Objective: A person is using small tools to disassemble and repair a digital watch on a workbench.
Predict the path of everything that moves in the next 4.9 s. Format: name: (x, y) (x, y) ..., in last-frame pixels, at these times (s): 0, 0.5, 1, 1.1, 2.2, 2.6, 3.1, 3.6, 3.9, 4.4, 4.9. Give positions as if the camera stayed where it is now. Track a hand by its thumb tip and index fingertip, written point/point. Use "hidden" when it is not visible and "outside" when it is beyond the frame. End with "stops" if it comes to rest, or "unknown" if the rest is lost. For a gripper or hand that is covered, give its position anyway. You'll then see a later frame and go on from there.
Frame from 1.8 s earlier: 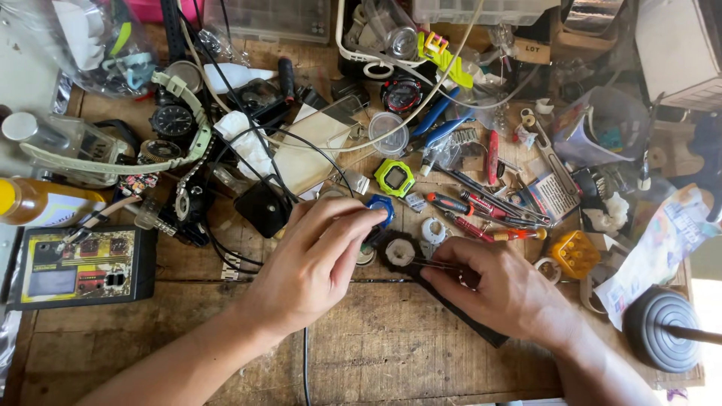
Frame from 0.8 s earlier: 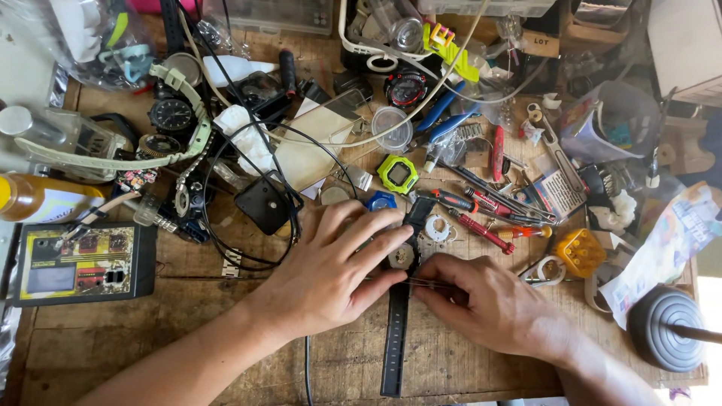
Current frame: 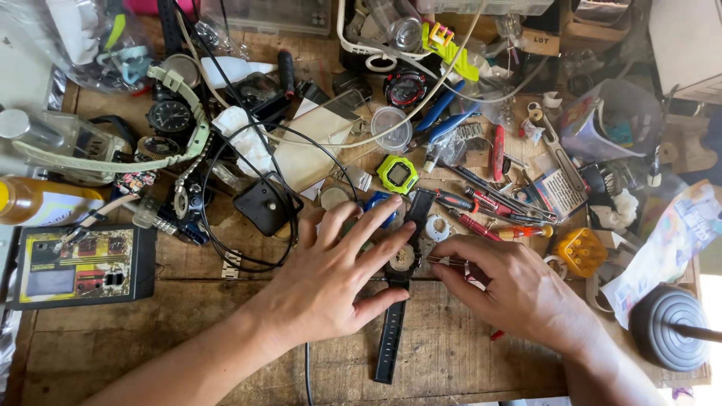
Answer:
metal tweezers: (451, 262) (454, 255) (440, 242) (439, 243) hidden hidden hidden (538, 244) (506, 274) (517, 274) (528, 273)
orange and red screwdriver: (526, 231) (526, 231) (526, 231) (526, 231) (526, 231) (526, 231) (526, 231) (526, 231) (526, 231) (534, 234) (542, 237)
left hand: (407, 302)/(413, 228) (410, 300)/(406, 230) (414, 301)/(406, 226) (414, 302)/(404, 223) (413, 304)/(402, 222) (411, 305)/(400, 222) (410, 306)/(400, 223) (418, 305)/(405, 220) (422, 304)/(407, 219) (422, 306)/(413, 223) (419, 309)/(412, 221)
right hand: (437, 274)/(437, 264) (444, 266)/(442, 256) (445, 243)/(440, 241) (444, 244)/(439, 241) (424, 230)/(424, 238) (401, 231)/(420, 233) (391, 242)/(414, 223) (515, 252)/(508, 233) (504, 274)/(506, 260) (497, 251)/(507, 236) (542, 243)/(543, 235)

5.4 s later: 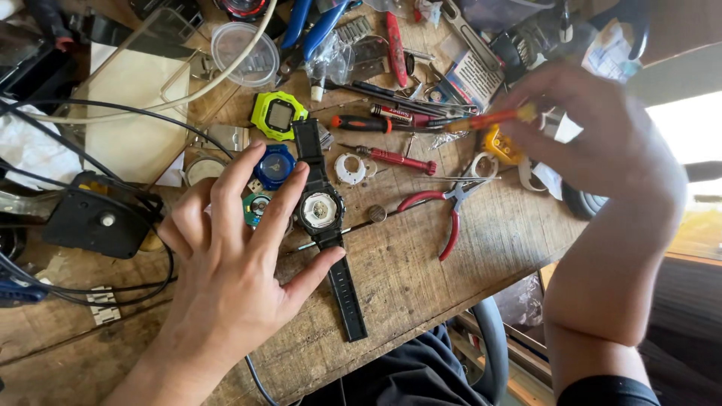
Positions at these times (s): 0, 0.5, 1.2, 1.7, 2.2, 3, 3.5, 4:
orange and red screwdriver: (491, 118) (454, 146) (423, 164) stops
thin dark precision screwdriver: hidden hidden hidden hidden (397, 114) (357, 184) (338, 191) (336, 196)
right hand: (507, 121)/(502, 106) (501, 109)/(498, 109) (502, 98)/(501, 95) (499, 73)/(494, 9) (405, 116)/(388, 110) (348, 200)/(343, 185) (328, 203)/(319, 187) (330, 204)/(318, 192)

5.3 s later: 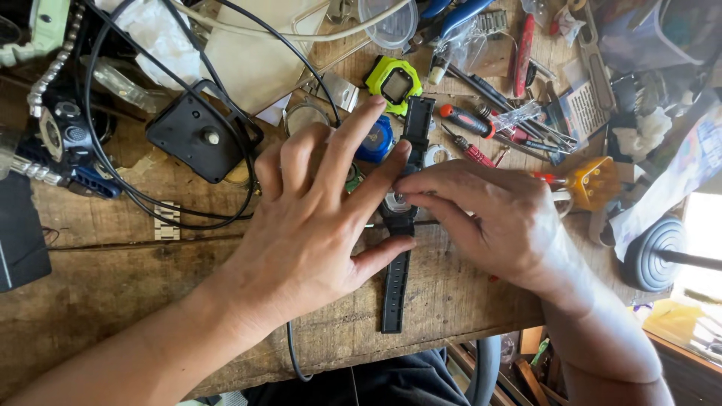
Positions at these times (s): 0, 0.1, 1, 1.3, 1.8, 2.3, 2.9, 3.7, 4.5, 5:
thin dark precision screwdriver: (415, 194) (422, 187) (409, 179) (422, 187) (419, 187) hidden hidden hidden (422, 199) hidden
right hand: (415, 197)/(403, 183) (417, 196)/(408, 177) (408, 180)/(400, 163) (429, 191)/(432, 175) (431, 183)/(433, 173) (421, 197)/(404, 208) (408, 196)/(402, 189) (401, 193)/(404, 188) (424, 214)/(434, 198) (402, 199)/(394, 190)

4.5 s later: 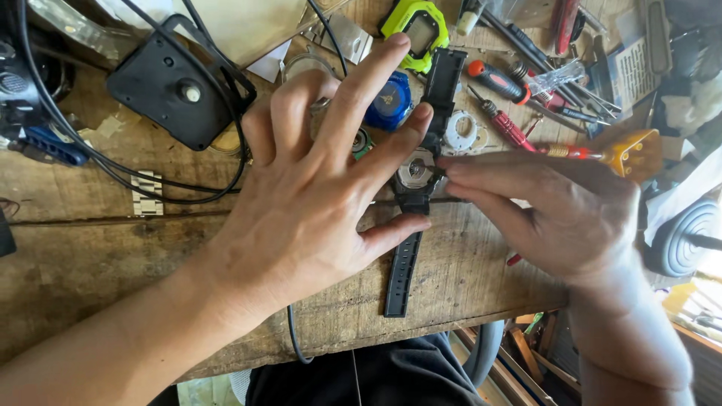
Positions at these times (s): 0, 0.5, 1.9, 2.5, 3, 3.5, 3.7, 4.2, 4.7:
black wristwatch with open back: (416, 171) (416, 171) (442, 168) (454, 175) stops
thin dark precision screwdriver: (442, 171) hidden hidden hidden (474, 187) (466, 185) (467, 185) (462, 185) (470, 194)
left hand: (428, 237)/(423, 123) (427, 233)/(429, 111) (421, 212)/(452, 145) (451, 263)/(454, 184) (453, 291)/(428, 180) (454, 287)/(431, 176) (454, 286)/(430, 174) (457, 284)/(435, 165) (455, 281)/(431, 172)
right hand: (443, 189)/(457, 171) (422, 172)/(412, 161) (506, 214)/(487, 172) (550, 198)/(556, 201) (505, 194)/(504, 193) (500, 194)/(504, 193) (495, 192)/(497, 195) (479, 193)/(483, 187) (483, 204)/(497, 198)

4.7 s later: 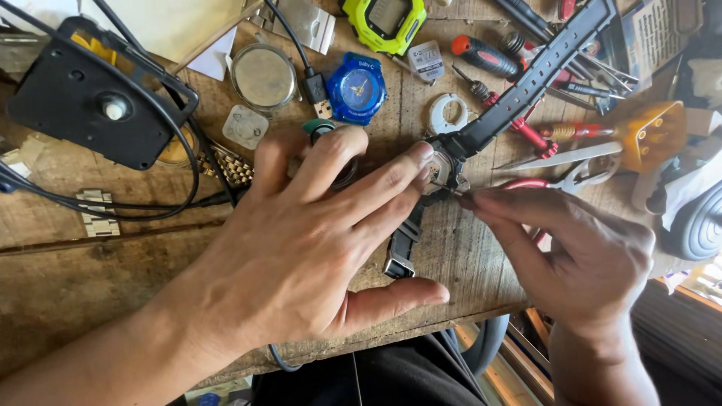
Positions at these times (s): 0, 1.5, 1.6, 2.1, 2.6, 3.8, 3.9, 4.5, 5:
black wristwatch with open back: (439, 168) (440, 177) (441, 177) (438, 176) (438, 176) (429, 182) (425, 180) (435, 181) (439, 183)
thin dark precision screwdriver: (460, 194) (481, 201) (481, 198) (462, 185) (456, 190) (438, 190) (437, 190) (449, 189) (450, 188)
left hand: (438, 303)/(413, 174) (435, 313)/(417, 183) (436, 314)/(416, 186) (432, 314)/(409, 183) (434, 312)/(420, 175) (431, 314)/(414, 171) (428, 314)/(411, 176) (429, 313)/(409, 186) (434, 313)/(415, 181)
right hand: (476, 204)/(490, 199) (481, 205)/(478, 192) (480, 208)/(472, 189) (472, 193)/(474, 180) (464, 201)/(467, 191) (453, 193)/(495, 203) (447, 200)/(466, 204) (460, 200)/(462, 188) (464, 199)/(464, 188)

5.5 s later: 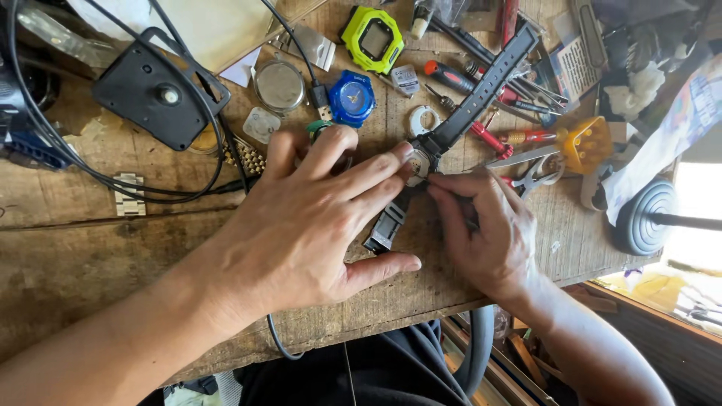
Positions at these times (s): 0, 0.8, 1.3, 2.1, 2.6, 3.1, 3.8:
thin dark precision screwdriver: (429, 180) (423, 181) (431, 177) (424, 180) (442, 169) (452, 176) hidden
left hand: (414, 271)/(391, 172) (412, 270)/(387, 175) (409, 267)/(391, 170) (412, 267)/(386, 175) (410, 258)/(393, 170) (379, 242)/(402, 162) (390, 229)/(412, 171)
right hand: (438, 189)/(438, 180) (431, 185)/(435, 176) (440, 179)/(442, 175) (433, 180)/(436, 173) (453, 172)/(454, 165) (469, 169)/(453, 166) (430, 182)/(440, 166)

